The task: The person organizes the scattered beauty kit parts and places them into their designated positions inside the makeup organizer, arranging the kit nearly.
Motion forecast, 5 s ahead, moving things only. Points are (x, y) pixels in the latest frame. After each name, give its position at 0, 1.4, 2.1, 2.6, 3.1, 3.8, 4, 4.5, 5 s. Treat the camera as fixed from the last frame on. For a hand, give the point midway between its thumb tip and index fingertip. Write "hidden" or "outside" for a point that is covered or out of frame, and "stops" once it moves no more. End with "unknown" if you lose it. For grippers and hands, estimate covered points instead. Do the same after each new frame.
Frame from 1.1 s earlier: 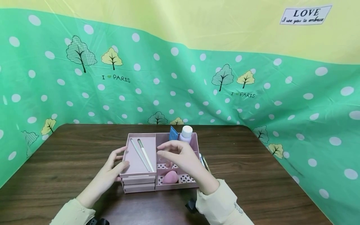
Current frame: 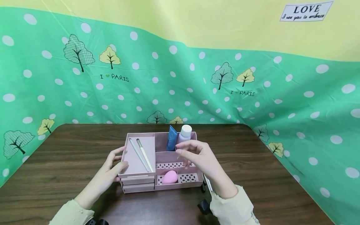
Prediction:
right hand: (183, 151) (205, 141) (204, 142) (204, 144) (200, 146) (197, 150) stops

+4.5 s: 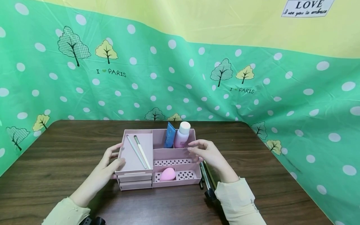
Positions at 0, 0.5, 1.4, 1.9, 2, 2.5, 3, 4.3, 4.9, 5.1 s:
right hand: (194, 148) (194, 149) (194, 148) (194, 147) (193, 148) (189, 150) (188, 151) (183, 153) (182, 154) (181, 155)

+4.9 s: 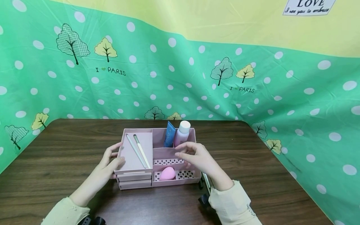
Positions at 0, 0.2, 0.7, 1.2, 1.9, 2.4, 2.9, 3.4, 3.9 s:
right hand: (182, 154) (181, 154) (180, 155) (179, 156) (177, 159) (181, 155) (190, 148) (200, 144) (206, 142)

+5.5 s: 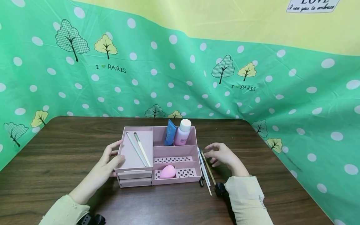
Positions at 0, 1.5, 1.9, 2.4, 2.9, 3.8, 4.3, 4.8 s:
gold-handled makeup brush: (209, 170) (211, 170) (213, 171) (214, 169) (214, 165) (209, 162) (207, 162) (205, 163)
right hand: (211, 153) (211, 162) (211, 160) (212, 157) (213, 153) (208, 150) (206, 148) (204, 149)

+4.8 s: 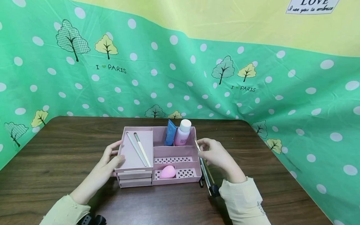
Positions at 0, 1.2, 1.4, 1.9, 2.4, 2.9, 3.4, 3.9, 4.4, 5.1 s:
gold-handled makeup brush: (205, 164) (196, 162) (196, 162) (193, 161) (190, 160) (182, 161) (169, 155) (156, 148) (144, 143) (139, 145)
right hand: (204, 149) (195, 151) (195, 151) (194, 149) (191, 149) (184, 150) (170, 143) (156, 136) (144, 132) (138, 136)

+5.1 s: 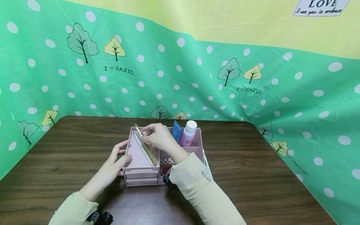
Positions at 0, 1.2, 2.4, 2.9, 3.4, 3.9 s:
right hand: (145, 136) (152, 141) (212, 148) (214, 157) (213, 163) (213, 164)

